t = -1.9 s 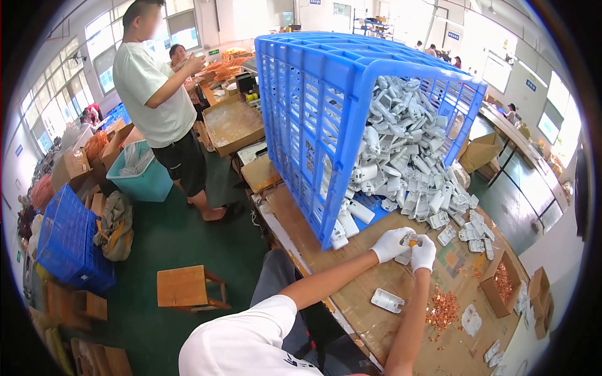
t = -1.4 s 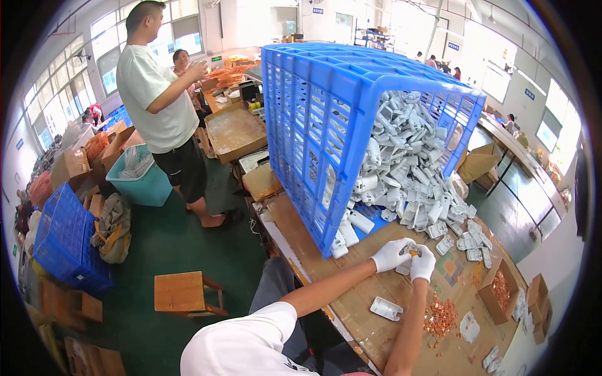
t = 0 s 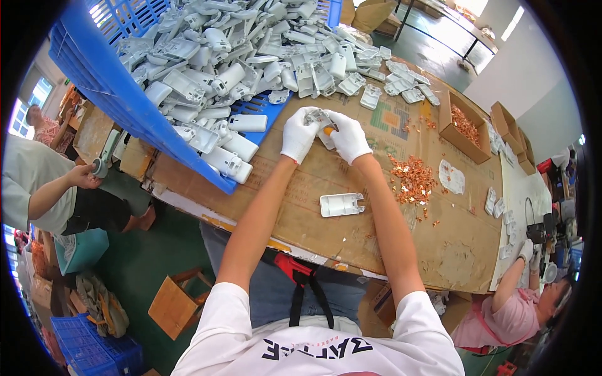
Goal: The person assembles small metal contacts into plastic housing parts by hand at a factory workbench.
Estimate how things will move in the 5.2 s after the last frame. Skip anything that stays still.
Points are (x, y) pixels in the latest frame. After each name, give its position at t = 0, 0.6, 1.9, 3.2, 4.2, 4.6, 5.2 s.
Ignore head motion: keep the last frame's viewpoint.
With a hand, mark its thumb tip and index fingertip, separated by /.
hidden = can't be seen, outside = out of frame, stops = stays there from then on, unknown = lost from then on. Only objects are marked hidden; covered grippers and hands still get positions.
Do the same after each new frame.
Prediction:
small orange-handled screwdriver: (328, 131) (328, 132) hidden (440, 195) (340, 189) (325, 186) (349, 202)
white plastic housing: (323, 130) (322, 132) (320, 123) (498, 203) stops
white plastic housing: hidden hidden hidden (327, 86) (336, 197) (313, 200) (338, 213)
left hand: (318, 121)/(318, 112) (318, 121)/(320, 116) (323, 121)/(313, 106) (309, 88)/(313, 81) (333, 192)/(330, 172) (310, 198)/(309, 181) (337, 203)/(336, 192)
right hand: (330, 131)/(324, 114) (329, 132)/(323, 118) (325, 129)/(320, 117) (441, 195)/(442, 187) (341, 190)/(340, 181) (323, 185)/(321, 170) (349, 200)/(346, 188)

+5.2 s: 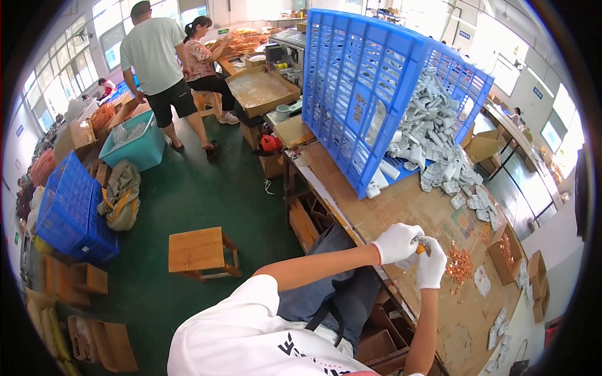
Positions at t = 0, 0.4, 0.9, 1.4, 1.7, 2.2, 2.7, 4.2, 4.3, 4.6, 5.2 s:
small orange-handled screwdriver: (420, 249) (439, 246) (441, 241) (477, 278) (492, 295) (456, 285) hidden (432, 248) (430, 247) (434, 251) (439, 249)
white plastic housing: (417, 245) (437, 241) (437, 241) (491, 299) (493, 304) (495, 312) (495, 312) (495, 312) (495, 312) hidden hidden
white plastic housing: hidden hidden hidden hidden hidden (400, 146) (430, 247) (426, 249) (425, 248) (430, 250) (435, 250)
left hand: (416, 242)/(418, 237) (436, 238)/(440, 233) (439, 235)/(439, 231) (423, 196)/(427, 186) (416, 165)/(413, 150) (405, 156)/(404, 147) (426, 246)/(435, 236) (427, 242)/(431, 236) (427, 241)/(430, 235) (431, 243)/(435, 240) (438, 242)/(440, 237)
right hand: (421, 248)/(423, 239) (442, 248)/(446, 232) (443, 243)/(448, 225) (497, 293)/(501, 287) (495, 301)/(499, 297) (457, 286)/(458, 282) (461, 295)/(461, 292) (434, 249)/(436, 239) (434, 249)/(436, 238) (434, 251)/(438, 245) (440, 250)/(444, 244)

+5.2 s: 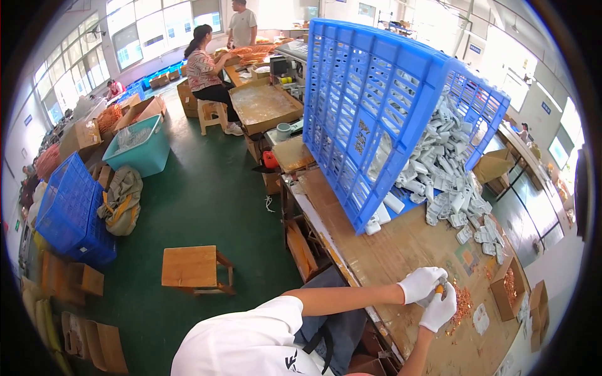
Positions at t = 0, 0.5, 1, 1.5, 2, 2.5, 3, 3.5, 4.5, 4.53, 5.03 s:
small orange-handled screwdriver: (439, 289) (443, 283) hidden hidden hidden hidden hidden (429, 305) (470, 308) (470, 308) (454, 273)
white plastic housing: (435, 290) (438, 281) (428, 277) (427, 286) (424, 286) (424, 292) (423, 293) (435, 290) (494, 352) stops
white plastic housing: hidden hidden hidden hidden hidden hidden hidden hidden (430, 236) (430, 235) (443, 256)
left hand: (438, 282)/(442, 276) (435, 277)/(441, 270) (430, 272)/(438, 267) (429, 280)/(439, 278) (428, 276)/(436, 271) (431, 281)/(438, 278) (431, 280)/(437, 278) (439, 285)/(445, 286) (429, 242)/(434, 235) (428, 239)/(434, 230) (438, 248)/(440, 242)
right hand: (440, 289)/(445, 283) (445, 285)/(458, 271) (433, 282)/(433, 270) (429, 296)/(432, 279) (426, 292)/(428, 278) (424, 301)/(431, 285) (424, 303)/(431, 287) (429, 304)/(442, 290) (471, 307)/(470, 304) (472, 307)/(470, 305) (456, 276)/(461, 269)

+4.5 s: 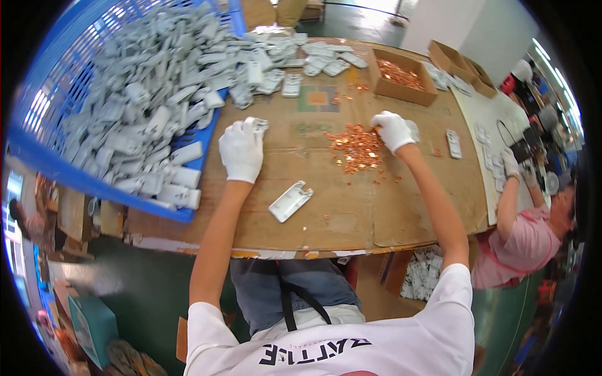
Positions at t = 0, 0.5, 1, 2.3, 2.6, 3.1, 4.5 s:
small orange-handled screwdriver: (378, 129) (308, 138) (300, 169) (303, 281) (296, 279) hidden (406, 255)
white plastic housing: (254, 128) (282, 134) (292, 180) (291, 265) (281, 258) (302, 257) (415, 218)
left hand: (258, 133)/(252, 121) (268, 135)/(267, 125) (291, 187)/(284, 153) (297, 263)/(292, 230) (289, 260)/(287, 231) (306, 265)/(299, 228) (404, 227)/(396, 192)
right hand: (378, 127)/(374, 126) (315, 137)/(311, 127) (303, 164)/(305, 158) (309, 279)/(296, 260) (306, 275)/(286, 255) (314, 273)/(301, 255) (394, 248)/(414, 221)

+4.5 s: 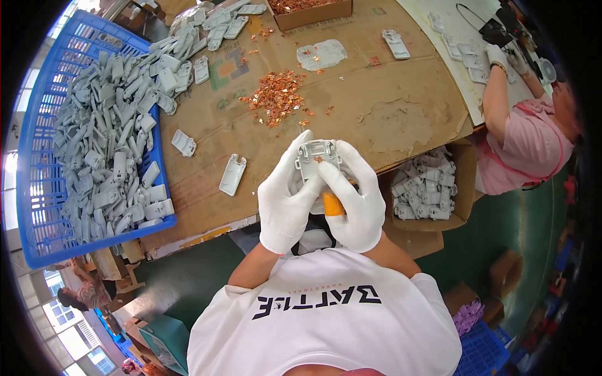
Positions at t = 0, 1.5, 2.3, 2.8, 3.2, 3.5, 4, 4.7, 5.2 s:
small orange-handled screwdriver: (332, 202) hidden (318, 75) (327, 76) (333, 78) (335, 74) hidden hidden (328, 96)
white plastic housing: (318, 164) (416, 36) stops
white plastic housing: (183, 143) (195, 149) (225, 154) (225, 154) (228, 143) (230, 142) (227, 145) (226, 159) (225, 160)
left hand: (321, 172)/(305, 136) (190, 148)/(194, 137) (225, 161)/(210, 136) (228, 156)/(216, 140) (232, 145)/(219, 132) (233, 143)/(219, 131) (228, 148)/(219, 135) (227, 160)/(218, 143) (226, 162)/(216, 146)
right hand: (324, 195)/(323, 165) (407, 39)/(412, 34) (323, 76)/(318, 77) (331, 77)/(330, 73) (334, 78)/(331, 76) (338, 76)/(333, 73) (329, 82)/(330, 78) (323, 88)/(321, 85) (329, 93)/(324, 91)

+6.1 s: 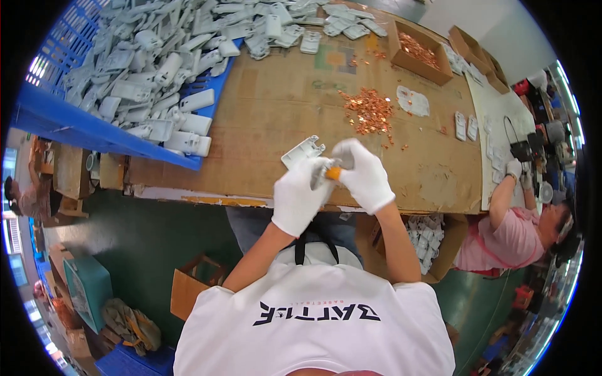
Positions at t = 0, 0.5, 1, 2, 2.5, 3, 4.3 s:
small orange-handled screwdriver: (333, 173) (343, 243) (337, 225) (329, 231) (316, 231) hidden hidden
white plastic housing: (320, 175) (342, 241) (333, 221) (319, 227) (311, 229) (314, 234) (307, 229)
left hand: (328, 184)/(327, 166) (335, 247)/(331, 241) (319, 231)/(321, 218) (325, 236)/(318, 223) (311, 232)/(316, 222) (313, 248)/(321, 228) (313, 244)/(317, 230)
right hand: (335, 173)/(339, 162) (339, 243)/(338, 236) (337, 230)/(323, 207) (331, 236)/(319, 219) (316, 231)/(311, 222) (319, 245)/(319, 240) (313, 241)/(316, 231)

